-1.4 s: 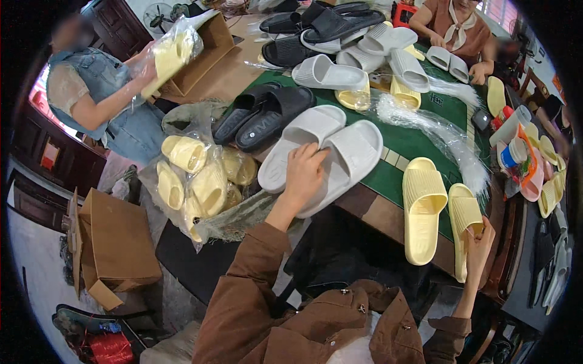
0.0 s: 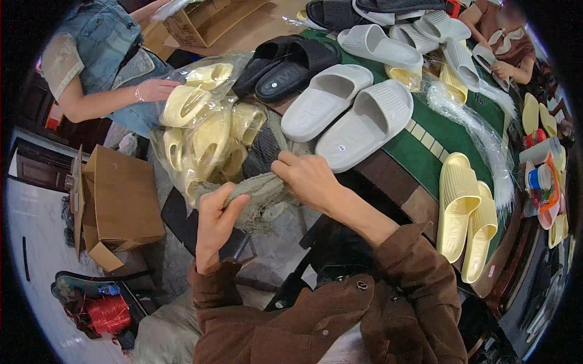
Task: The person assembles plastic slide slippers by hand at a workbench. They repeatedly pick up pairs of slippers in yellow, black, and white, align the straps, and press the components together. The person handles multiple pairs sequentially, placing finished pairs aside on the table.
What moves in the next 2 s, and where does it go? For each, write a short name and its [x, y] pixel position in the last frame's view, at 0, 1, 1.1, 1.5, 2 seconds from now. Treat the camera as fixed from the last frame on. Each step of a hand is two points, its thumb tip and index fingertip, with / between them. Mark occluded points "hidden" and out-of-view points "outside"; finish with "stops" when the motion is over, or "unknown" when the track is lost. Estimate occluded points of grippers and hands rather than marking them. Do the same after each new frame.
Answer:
gray-green woven sack: [241, 182] [233, 200] [220, 195] [217, 174] [267, 162]
left hand: [251, 202]/[240, 200] [171, 218]/[173, 206] [144, 204]/[148, 192] [143, 177]/[140, 164] [280, 239]/[281, 228]
right hand: [289, 177]/[285, 172] [271, 183]/[260, 172] [247, 169]/[236, 159] [250, 143]/[227, 128] [308, 120]/[301, 108]

